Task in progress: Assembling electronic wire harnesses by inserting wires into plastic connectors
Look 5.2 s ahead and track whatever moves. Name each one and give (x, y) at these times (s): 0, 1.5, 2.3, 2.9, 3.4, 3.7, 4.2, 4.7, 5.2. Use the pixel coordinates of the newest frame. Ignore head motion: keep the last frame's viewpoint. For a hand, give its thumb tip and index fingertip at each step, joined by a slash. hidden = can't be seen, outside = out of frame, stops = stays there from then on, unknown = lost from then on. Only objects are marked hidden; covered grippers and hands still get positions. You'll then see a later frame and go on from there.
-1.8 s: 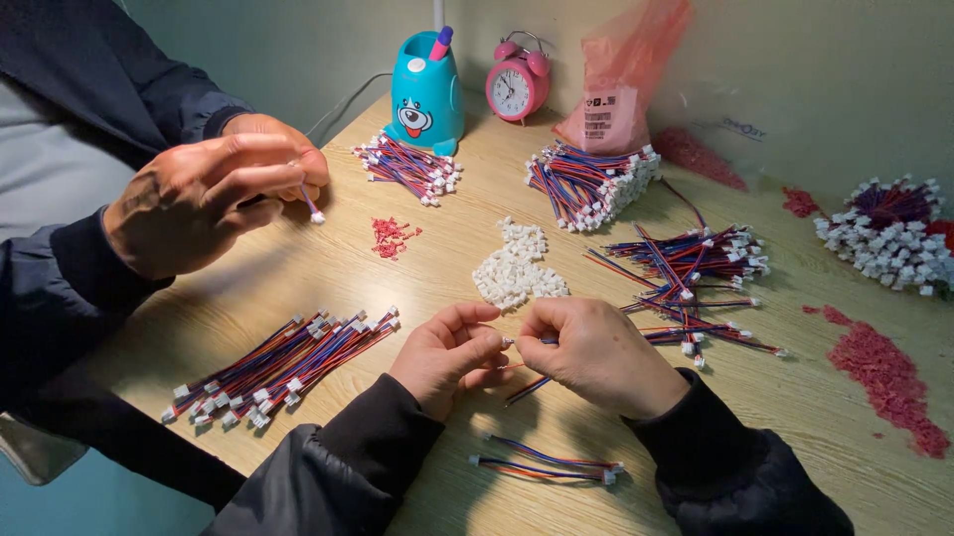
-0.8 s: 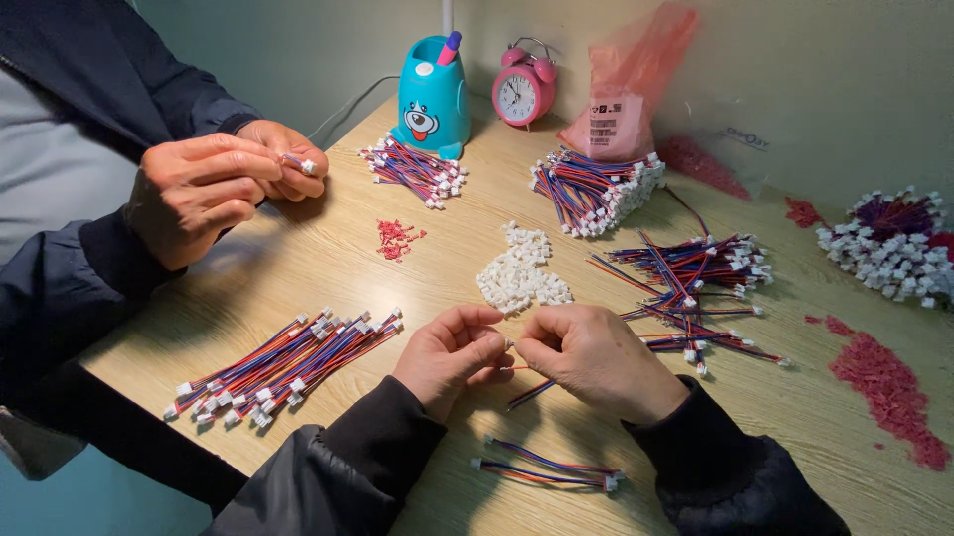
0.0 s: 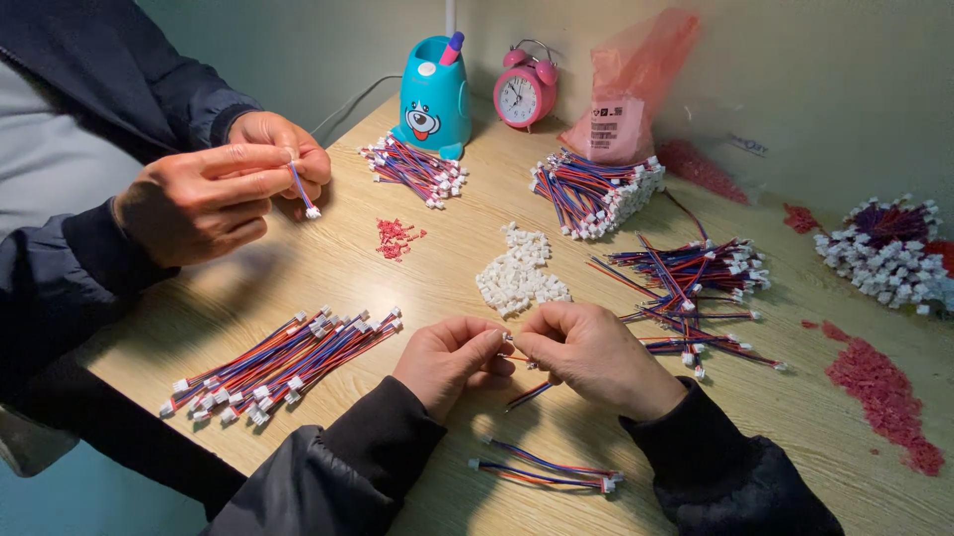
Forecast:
red and blue wire harness: (517, 350) (526, 334) (515, 329) (521, 332) (519, 331) (518, 330) (516, 331) (535, 333) (562, 459)
red and blue wire harness: (537, 389) (537, 389) (537, 389) (537, 389) (537, 389) (537, 389) (537, 389) (537, 389) (560, 381)
left hand: (499, 335)/(503, 334) (491, 326)/(490, 320) (489, 325)/(488, 313) (490, 328)/(491, 314) (489, 328)/(488, 312) (489, 328)/(488, 312) (490, 331)/(489, 311) (484, 335)/(486, 316) (511, 447)/(518, 433)
right hand: (517, 346)/(522, 351) (511, 342)/(507, 341) (517, 341)/(526, 347) (513, 341)/(522, 349) (512, 339)/(517, 344) (511, 337)/(517, 341) (508, 337)/(512, 342) (561, 320)/(554, 311) (606, 381)/(604, 366)

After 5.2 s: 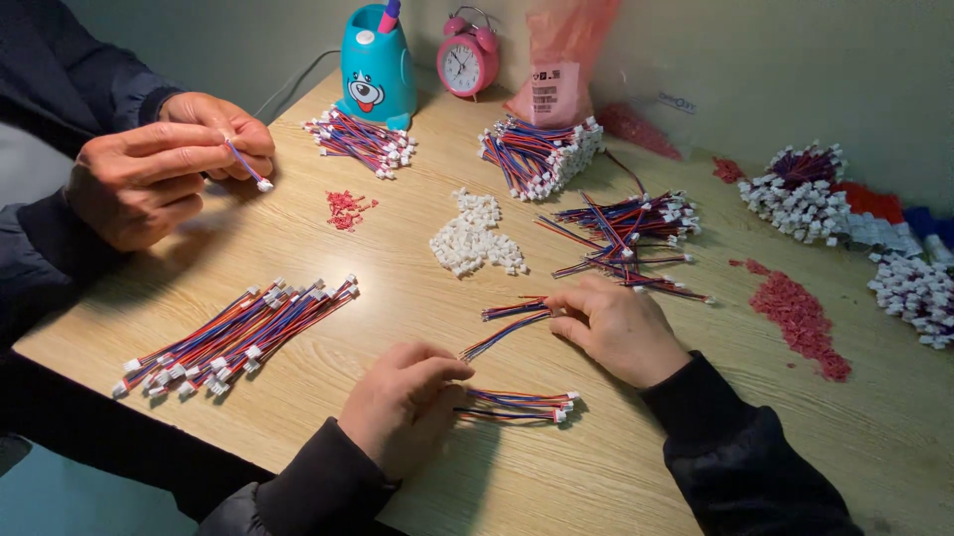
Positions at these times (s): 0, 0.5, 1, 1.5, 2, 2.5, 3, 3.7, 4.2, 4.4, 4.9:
red and blue wire harness: (510, 328) (512, 315) (520, 323) (515, 324) (517, 326) (483, 318) (491, 302) (479, 306) stops
left hand: (464, 387)/(471, 374) (477, 376)/(475, 348) (519, 331)/(523, 323) (520, 332)/(525, 336) (471, 334)/(472, 338) (489, 330)/(488, 333) (467, 305)/(475, 300) (479, 309)/(476, 314) (470, 310)/(471, 308) (473, 308)/(473, 311) (469, 300)/(474, 305)
right hand: (553, 325)/(551, 312) (558, 311)/(555, 310) (532, 332)/(517, 299) (522, 329)/(524, 293) (568, 310)/(564, 284) (490, 318)/(491, 316) (522, 300)/(523, 314) (499, 311)/(496, 314) (491, 310)/(483, 312) (490, 317)/(490, 319) (498, 318)/(498, 324)

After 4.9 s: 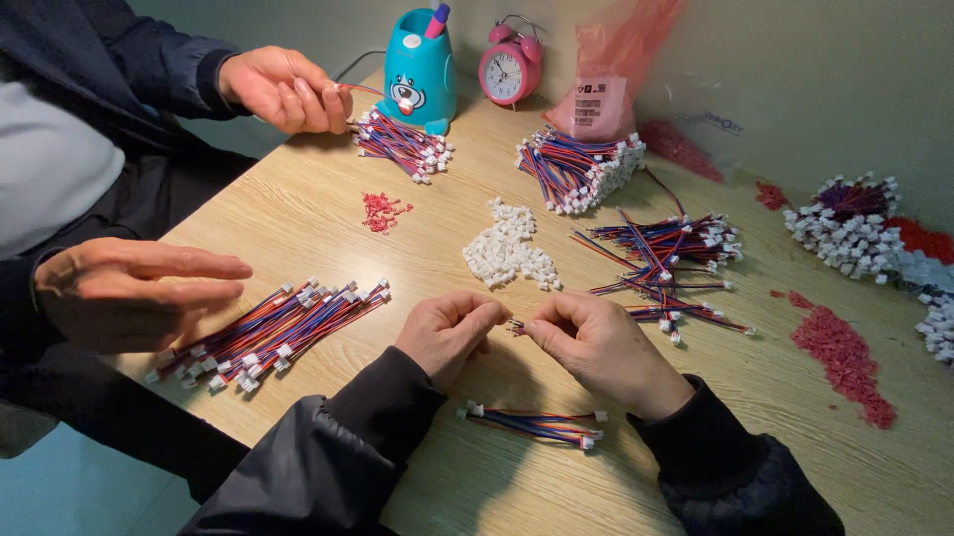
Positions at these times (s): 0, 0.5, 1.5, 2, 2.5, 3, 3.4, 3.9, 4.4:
left hand: (502, 310)/(506, 316) (508, 324)/(507, 324) (486, 291)/(480, 286) (494, 299)/(498, 290) (492, 301)/(501, 300) (489, 300)/(498, 301) (491, 301)/(500, 301) (494, 301)/(500, 302) (499, 303)/(503, 299)

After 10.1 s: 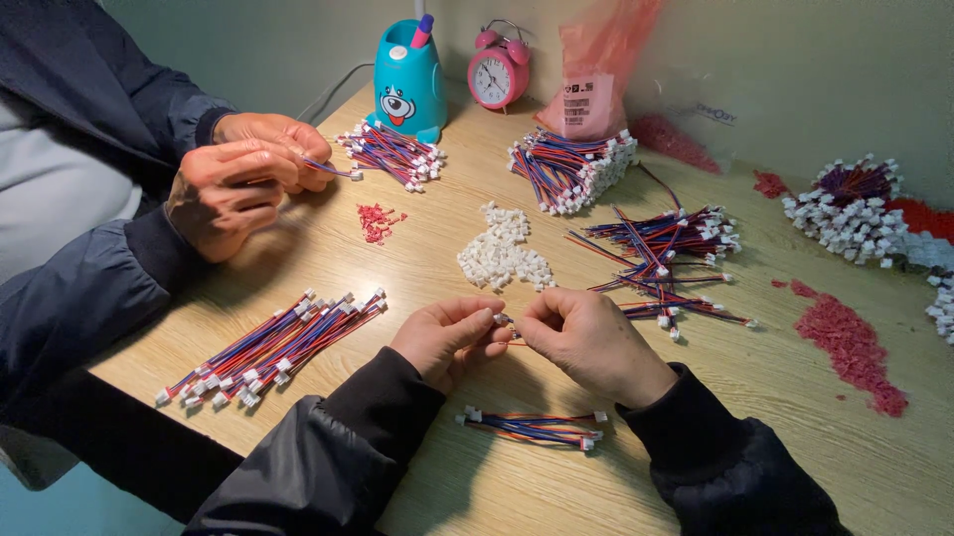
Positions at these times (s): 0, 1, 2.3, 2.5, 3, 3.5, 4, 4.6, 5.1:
red and blue wire harness: (511, 322) (511, 326) (515, 317) (515, 317) (513, 314) (516, 319) (538, 379) (551, 398) (528, 399)
left hand: (491, 314)/(498, 305) (503, 324)/(507, 313) (494, 313)/(500, 306) (495, 314)/(500, 307) (495, 312)/(501, 305) (496, 314)/(500, 304) (479, 374)/(485, 368) (511, 415)/(513, 407) (568, 355)/(562, 291)
right hand: (521, 327)/(525, 333) (511, 329)/(518, 337) (519, 324)/(533, 330) (517, 325)/(533, 334) (516, 321)/(521, 327) (507, 321)/(512, 333) (622, 312)/(616, 302) (613, 319)/(603, 304) (603, 324)/(604, 317)

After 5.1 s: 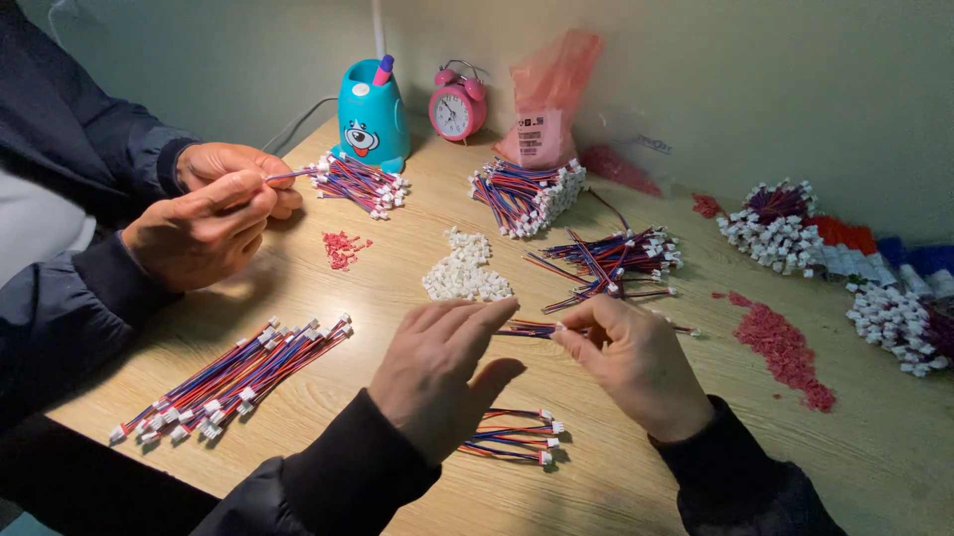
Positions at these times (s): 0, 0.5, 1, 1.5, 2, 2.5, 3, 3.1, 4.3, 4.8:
red and blue wire harness: (531, 328) (511, 336) (518, 354) (507, 340) (486, 337) stops
left hand: (524, 365)/(515, 305) (514, 345)/(522, 333) (512, 353)/(509, 368) (464, 351)/(463, 356) (474, 340)/(475, 337) (466, 338)/(466, 338) stops
right hand: (557, 336)/(558, 330) (528, 348)/(526, 343) (525, 357)/(520, 349) (549, 329)/(551, 315) (491, 346)/(493, 354) (499, 343)/(499, 352) (493, 344)/(490, 351) (491, 344)/(489, 351) (486, 335)/(483, 340) (489, 338)/(485, 336)

